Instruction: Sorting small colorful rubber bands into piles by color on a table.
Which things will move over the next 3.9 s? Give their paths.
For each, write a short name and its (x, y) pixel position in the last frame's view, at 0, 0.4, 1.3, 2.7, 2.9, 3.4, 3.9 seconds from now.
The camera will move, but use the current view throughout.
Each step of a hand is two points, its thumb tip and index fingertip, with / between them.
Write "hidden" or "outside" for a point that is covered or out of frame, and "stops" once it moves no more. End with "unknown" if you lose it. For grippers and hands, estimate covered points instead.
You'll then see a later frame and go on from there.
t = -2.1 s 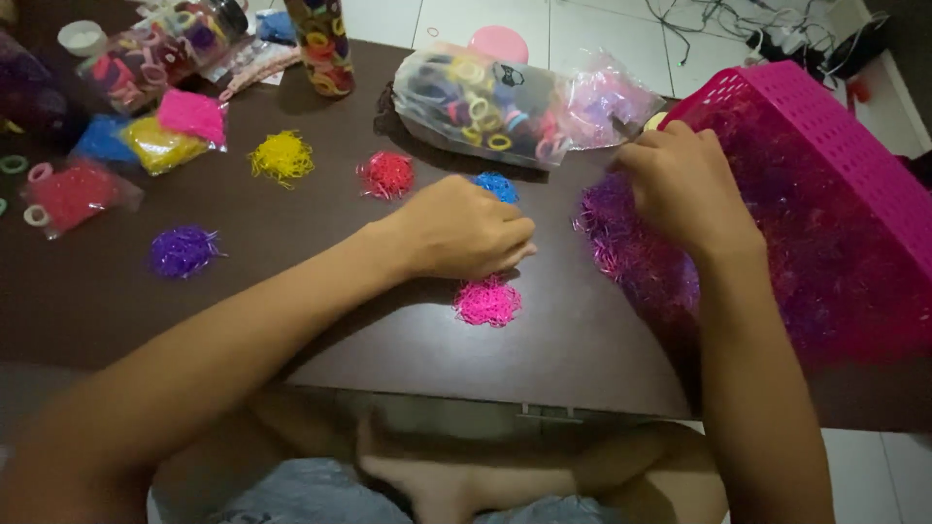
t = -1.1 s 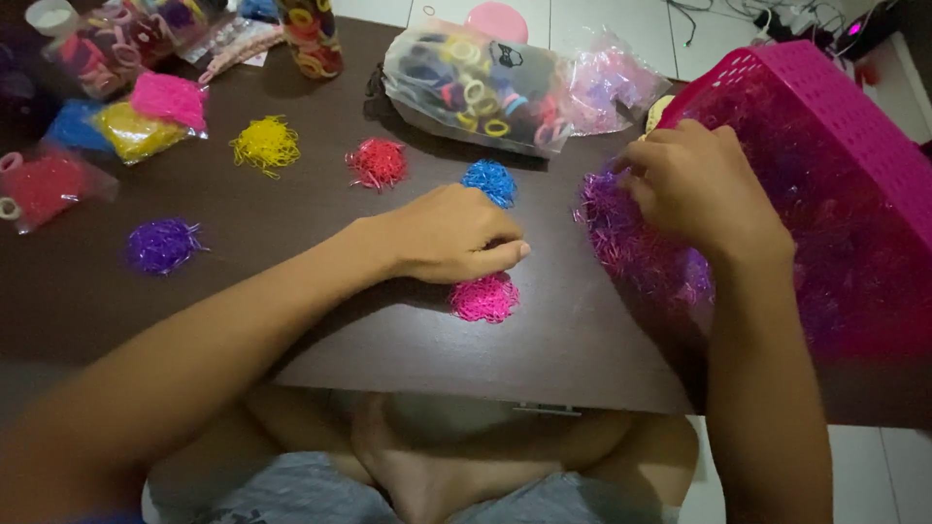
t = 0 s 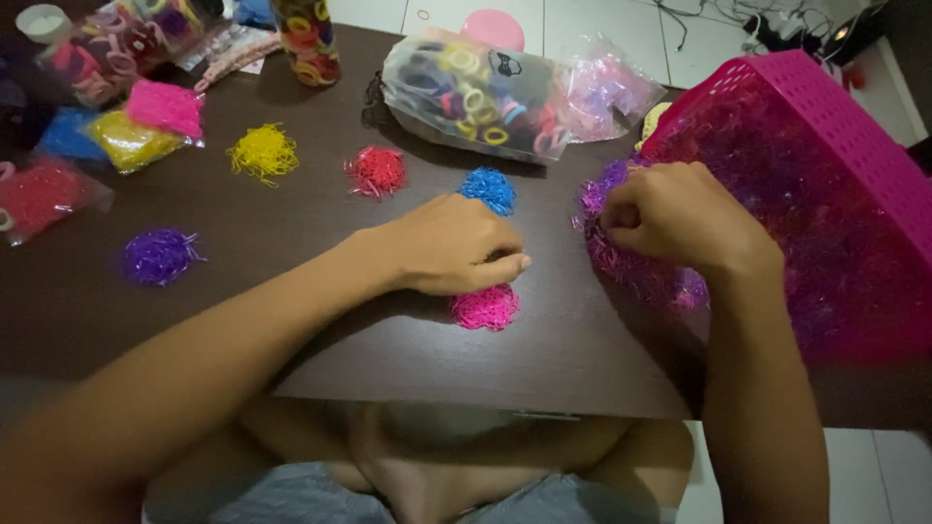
left hand: (514, 265)/(498, 268) (515, 265)/(495, 267) (509, 239)/(493, 248) (514, 230)/(504, 161) (528, 221)/(515, 175) (527, 203)/(525, 167) (524, 237)/(533, 184)
right hand: (631, 239)/(621, 234) (621, 232)/(620, 225) (587, 213)/(592, 205) (587, 163)/(592, 164) (590, 183)/(590, 177) (597, 199)/(605, 191) (603, 223)/(593, 207)

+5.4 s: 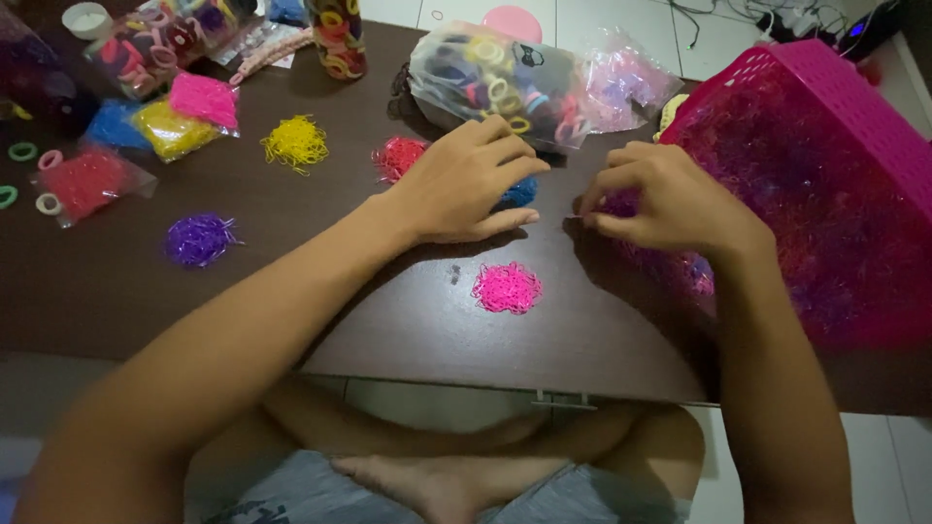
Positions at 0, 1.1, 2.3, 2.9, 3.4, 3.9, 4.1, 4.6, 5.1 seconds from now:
small pink rubber band: (574, 218) (529, 242) hidden hidden hidden hidden hidden hidden hidden
small purple rubber band: hidden hidden hidden hidden hidden hidden hidden (577, 211) (552, 193)
left hand: (539, 215)/(538, 168) (529, 199)/(531, 166) (532, 198)/(538, 169) (532, 213)/(551, 176) (535, 210)/(550, 177) (541, 208)/(546, 181) (539, 204)/(545, 175) (542, 205)/(546, 174) (537, 178)/(523, 175)
right hand: (595, 227)/(598, 216) (538, 248)/(538, 246) (493, 296)/(497, 272) (624, 86)/(624, 105) (633, 174)/(626, 165) (583, 210)/(601, 203) (586, 211)/(599, 209) (585, 212)/(598, 207) (556, 186)/(557, 190)

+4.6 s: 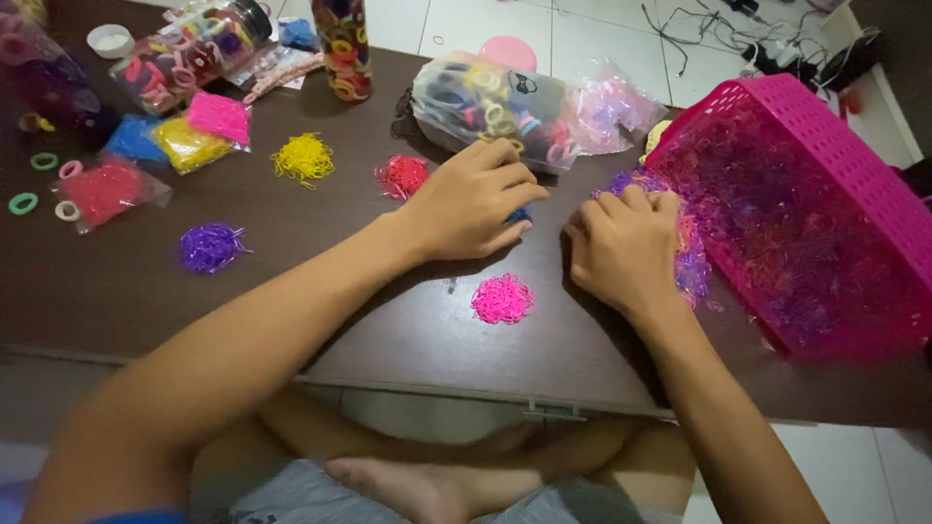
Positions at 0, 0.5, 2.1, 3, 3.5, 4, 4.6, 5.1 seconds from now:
small purple rubber band: (566, 227) (542, 210) hidden hidden hidden hidden hidden hidden
left hand: (533, 220)/(537, 192) (528, 195)/(515, 192) (193, 239)/(185, 218) unknown
right hand: (574, 228)/(586, 223) (545, 203)/(547, 207) (649, 197)/(636, 191) (676, 196)/(661, 190) (659, 190)/(661, 179) stops

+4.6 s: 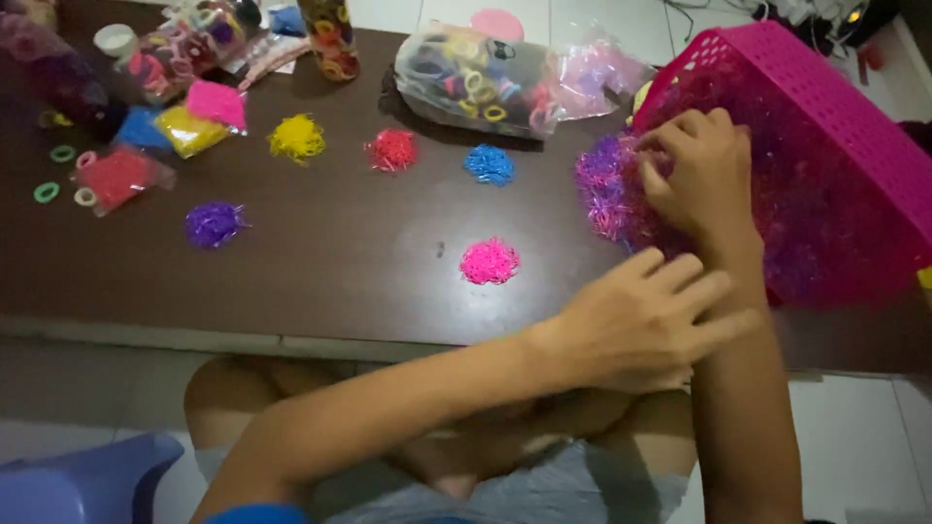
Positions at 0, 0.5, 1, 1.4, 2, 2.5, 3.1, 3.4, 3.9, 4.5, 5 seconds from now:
small yellow rubber band: hidden hidden hidden hidden hidden hidden hidden hidden (618, 131) (506, 163) hidden
left hand: (690, 355)/(749, 306) (521, 298)/(566, 233) (532, 336)/(588, 318) (665, 482)/(733, 478) (586, 420)/(594, 406) (581, 376)/(588, 365) (499, 190)/(517, 176) (498, 187)/(517, 170) (490, 176)/(504, 152) (501, 160)/(502, 144) (270, 88)/(272, 82)
right hand: (647, 159)/(649, 149) (645, 160)/(645, 148) (646, 156)/(647, 145) (646, 151)/(645, 141) (622, 126)/(614, 117) (618, 141)/(614, 130) (635, 152)/(628, 139) (636, 153)/(630, 136) (632, 142)/(625, 130) (517, 156)/(512, 159) (510, 133)/(497, 117)

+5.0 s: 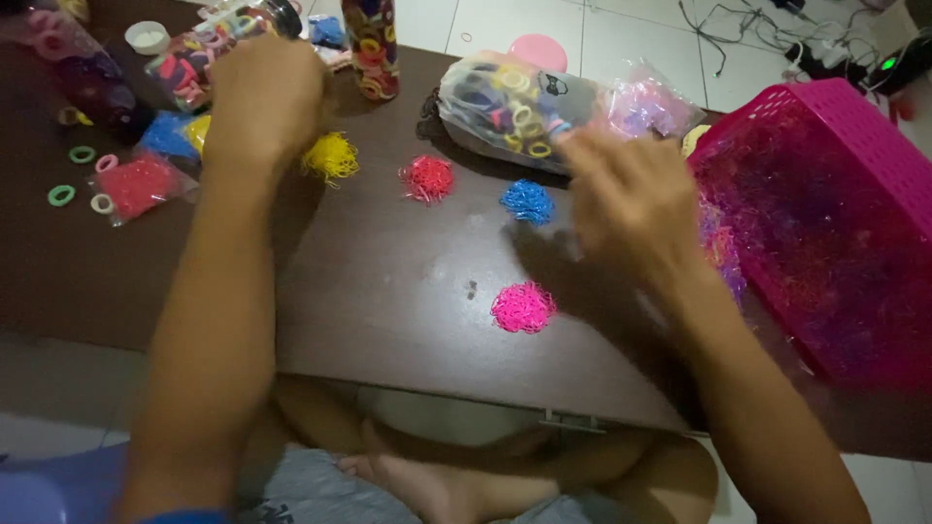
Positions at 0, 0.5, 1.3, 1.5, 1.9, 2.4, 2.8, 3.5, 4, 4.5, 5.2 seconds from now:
left hand: (316, 94)/(318, 87) (303, 133)/(308, 118) (594, 273)/(567, 266) (569, 212)/(552, 214) (550, 186)/(537, 182) (506, 127)/(501, 125) (495, 118)/(490, 116) (494, 115)/(490, 113) (490, 115)/(487, 112) (488, 115)/(485, 114) (481, 113)/(481, 110)
right hand: (572, 167)/(561, 150) (592, 160)/(581, 136) (648, 192)/(638, 180) (656, 189)/(639, 181) (649, 223)/(635, 213) (651, 219)/(645, 211) (668, 207)/(655, 199) (658, 219)/(650, 205) (650, 209)/(644, 197) stops

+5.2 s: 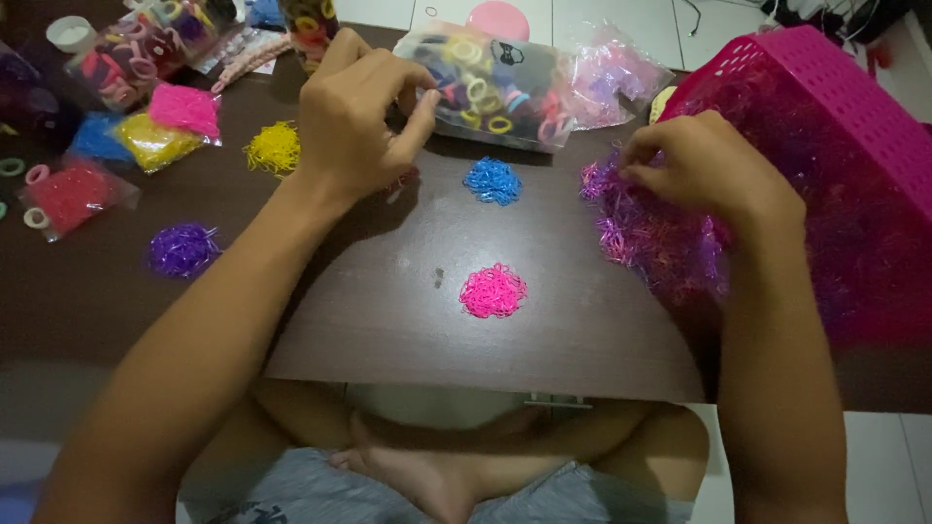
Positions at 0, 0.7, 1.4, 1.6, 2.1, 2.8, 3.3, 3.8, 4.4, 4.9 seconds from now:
small red rubber band: hidden hidden hidden hidden (579, 198) (510, 174) (508, 177) (508, 177) (510, 180) hidden
left hand: (429, 86)/(429, 83) (431, 87)/(428, 86) (420, 72)/(421, 72) (420, 73)/(421, 74) (481, 152)/(482, 143) (501, 174)/(496, 169) (501, 175)/(489, 174) (502, 174)/(482, 177) (505, 182)/(488, 181) (422, 111)/(417, 107)
right hand: (629, 182)/(619, 165) (638, 207)/(616, 191) (638, 205)/(628, 203) (633, 200)/(625, 196) (587, 202)/(582, 185) (523, 164)/(514, 172) (517, 170)/(518, 169) (521, 173)/(523, 172) (520, 171)/(522, 174) (534, 160)/(535, 166)

